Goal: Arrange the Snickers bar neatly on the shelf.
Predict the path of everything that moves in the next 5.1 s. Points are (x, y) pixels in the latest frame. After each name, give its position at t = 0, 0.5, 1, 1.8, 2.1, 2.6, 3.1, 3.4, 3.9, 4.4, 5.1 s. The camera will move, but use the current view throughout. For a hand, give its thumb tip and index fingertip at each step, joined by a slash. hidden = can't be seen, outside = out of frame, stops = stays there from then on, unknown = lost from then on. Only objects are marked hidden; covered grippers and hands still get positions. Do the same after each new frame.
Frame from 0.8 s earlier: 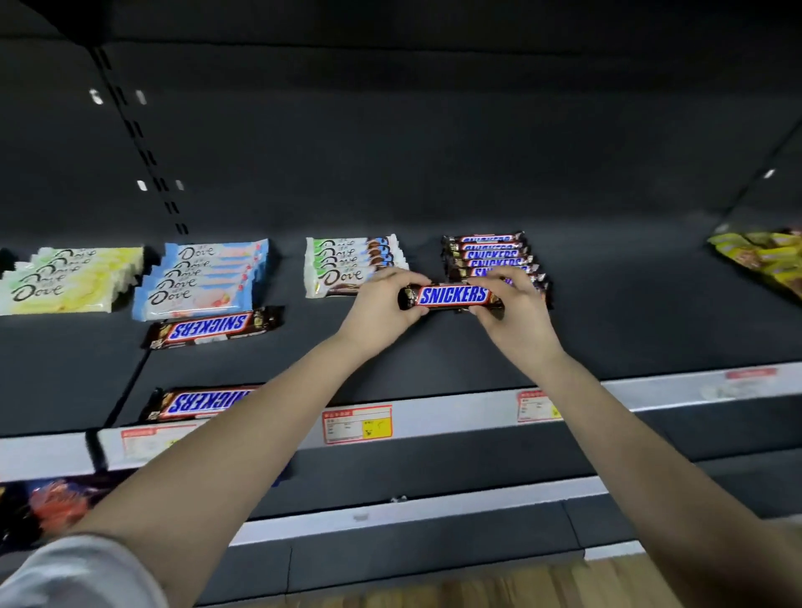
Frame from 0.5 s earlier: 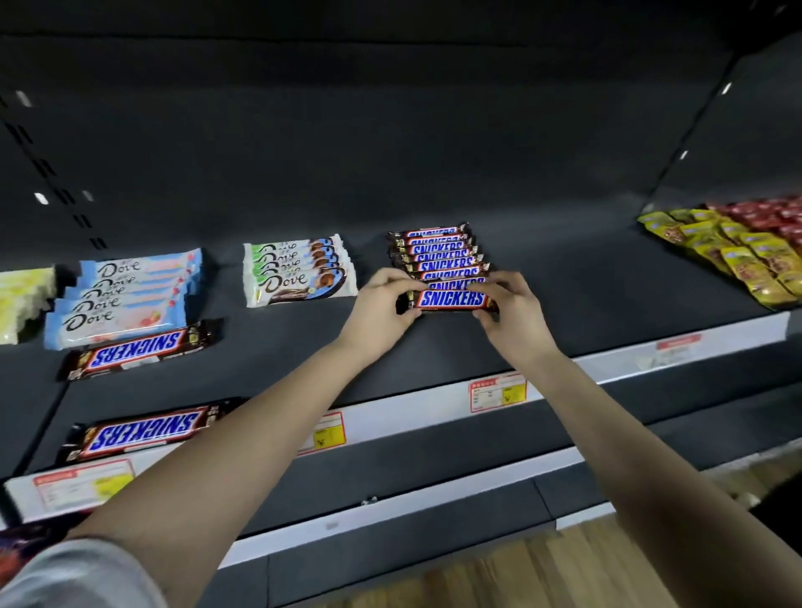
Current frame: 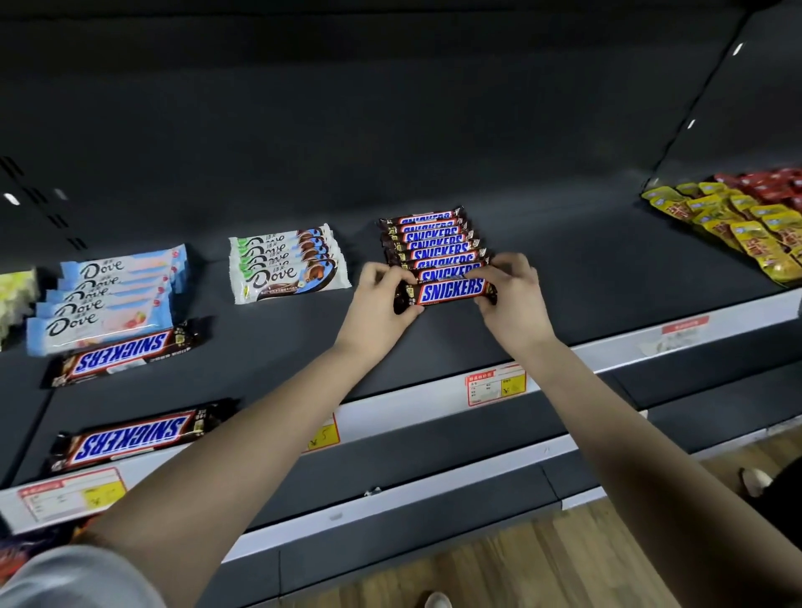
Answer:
Snickers bar: (122, 355) (122, 355) (109, 355) (126, 364) (121, 364) (121, 362) (91, 341) (77, 303) (273, 283) (442, 283) (459, 298)
left hand: (418, 308)/(411, 281) (349, 289)/(336, 259) (73, 371)/(82, 345) (88, 388)/(62, 347) (88, 385)/(73, 350) (93, 381)/(75, 351) (43, 336)/outside (100, 307)/(104, 288) (270, 279)/(281, 268) (419, 284)/(417, 270) (434, 307)/(424, 291)
right hand: (481, 296)/(472, 270) (367, 264)/(353, 253) (138, 347)/(112, 327) (161, 364)/(136, 336) (151, 364)/(128, 334) (151, 359)/(132, 327) (121, 370)/(137, 336) (120, 338)/(120, 311) (292, 295)/(277, 257) (455, 299)/(458, 270) (470, 310)/(473, 285)

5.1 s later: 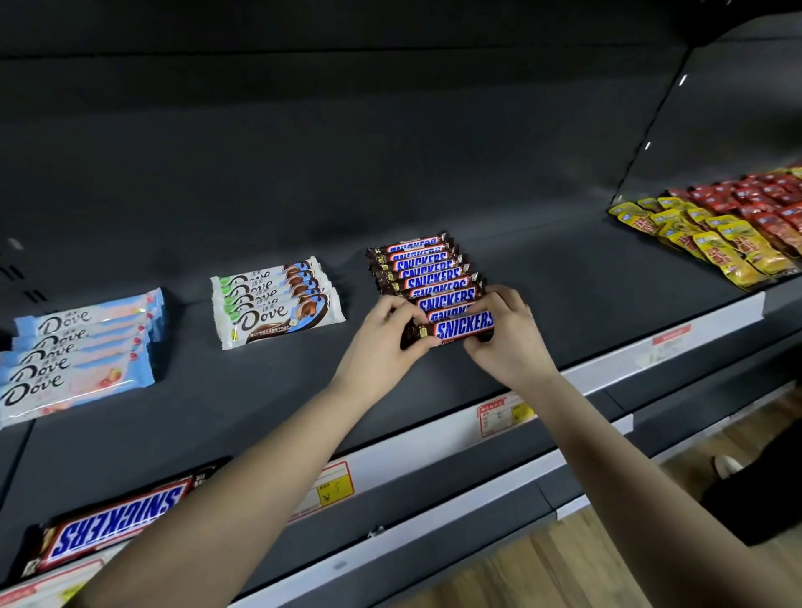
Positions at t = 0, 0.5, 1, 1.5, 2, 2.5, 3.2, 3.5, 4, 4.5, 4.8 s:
Snickers bar: (115, 520) (115, 520) (115, 520) (115, 520) (115, 520) (103, 515) (186, 408) (184, 407) (160, 362) (184, 391) (259, 319)
left hand: (435, 337)/(422, 320) (430, 340)/(418, 319) (429, 333)/(419, 312) (272, 336)/(276, 336) (57, 523)/(43, 545) (86, 497)/(96, 488) (161, 427)/(151, 397) (159, 426)/(134, 389) (159, 358)/(167, 354) (189, 364)/(194, 347) (225, 333)/(215, 311)
right hand: (469, 336)/(470, 311) (475, 329)/(469, 312) (480, 324)/(472, 306) (288, 339)/(271, 341) (62, 533)/(41, 521) (133, 504)/(119, 484) (209, 407)/(197, 375) (211, 407)/(196, 375) (187, 397)/(183, 346) (211, 395)/(191, 347) (280, 326)/(279, 289)

